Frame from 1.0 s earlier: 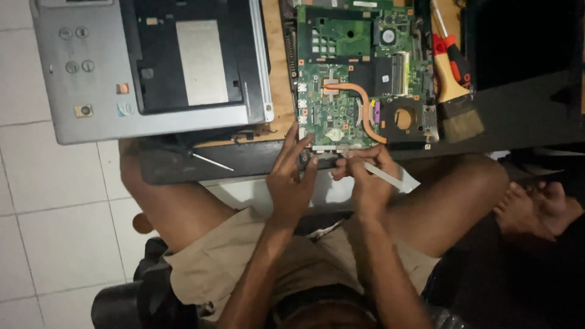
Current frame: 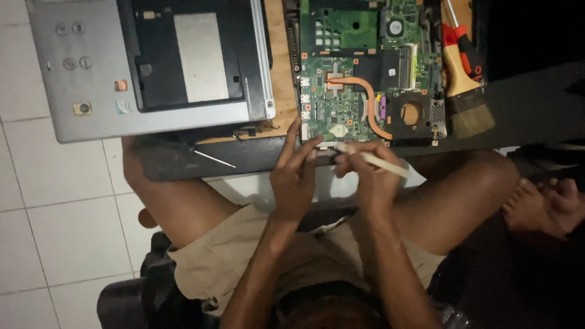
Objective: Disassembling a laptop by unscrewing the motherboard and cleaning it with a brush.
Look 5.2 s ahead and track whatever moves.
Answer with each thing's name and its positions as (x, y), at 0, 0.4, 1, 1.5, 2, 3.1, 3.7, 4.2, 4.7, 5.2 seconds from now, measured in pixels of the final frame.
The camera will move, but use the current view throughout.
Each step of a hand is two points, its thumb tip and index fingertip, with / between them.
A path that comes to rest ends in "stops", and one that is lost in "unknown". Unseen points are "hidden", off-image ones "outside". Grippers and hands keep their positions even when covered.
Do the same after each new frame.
flat metal pry tool: (370, 159) (363, 160) (357, 159) (366, 162) (369, 156) (431, 106) (519, 110) (500, 163) (484, 161) (552, 101)
left hand: (312, 152)/(322, 140) (314, 151)/(319, 135) (315, 151)/(318, 135) (315, 150)/(318, 135) (313, 151)/(318, 136) (309, 156)/(318, 137) (361, 162)/(369, 151) (367, 160)/(388, 135) (377, 153)/(394, 132) (380, 154)/(394, 133)
right hand: (346, 152)/(347, 147) (340, 149)/(338, 146) (335, 148)/(333, 145) (345, 151)/(342, 145) (346, 148)/(342, 145) (401, 106)/(409, 97) (496, 99)/(498, 103) (478, 152)/(476, 155) (472, 150)/(472, 149) (523, 71)/(513, 74)

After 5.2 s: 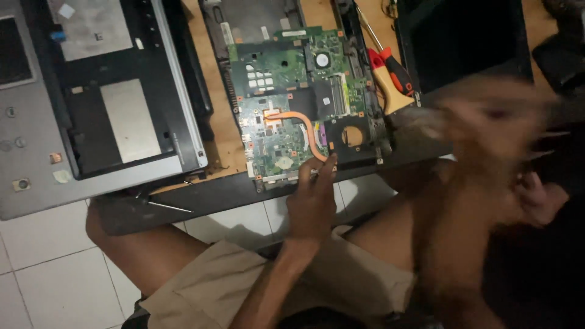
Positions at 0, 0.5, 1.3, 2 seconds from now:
flat metal pry tool: (452, 117) (320, 104) (339, 100) (345, 176)
left hand: (329, 177)/(336, 157) (293, 180)/(286, 154) (284, 178)/(266, 152) (340, 222)/(346, 214)
right hand: (421, 93)/(416, 95) (300, 112)/(298, 108) (328, 95)/(325, 103) (344, 198)/(331, 192)

